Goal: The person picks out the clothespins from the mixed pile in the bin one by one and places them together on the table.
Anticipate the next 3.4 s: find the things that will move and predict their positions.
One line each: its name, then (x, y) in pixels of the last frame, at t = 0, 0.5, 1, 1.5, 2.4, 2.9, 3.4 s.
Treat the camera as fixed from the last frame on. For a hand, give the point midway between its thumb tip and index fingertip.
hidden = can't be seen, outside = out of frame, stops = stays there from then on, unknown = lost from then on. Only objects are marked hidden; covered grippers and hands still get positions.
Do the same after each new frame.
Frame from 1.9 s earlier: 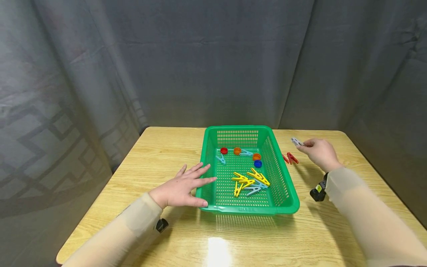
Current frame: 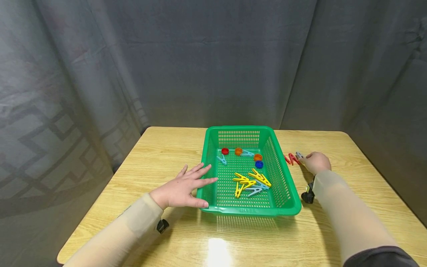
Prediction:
right hand: (308, 161) (308, 162) (308, 163) (310, 160) (304, 142) (296, 130) (286, 123)

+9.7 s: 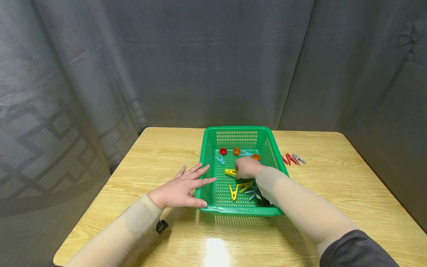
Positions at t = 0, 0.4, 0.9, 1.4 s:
yellow clothespin: (231, 173) (230, 168) (228, 162) (228, 155)
right hand: (239, 177) (239, 172) (235, 165) (235, 159)

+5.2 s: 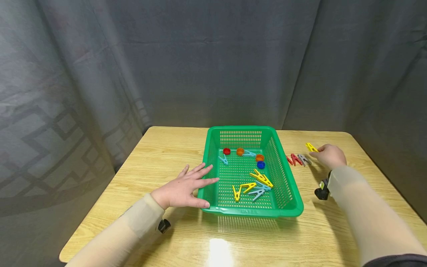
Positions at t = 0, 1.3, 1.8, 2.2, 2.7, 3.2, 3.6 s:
yellow clothespin: (312, 148) (313, 158) stops
right hand: (320, 154) (321, 165) (321, 165) (323, 156) (315, 146) (304, 137) (291, 132)

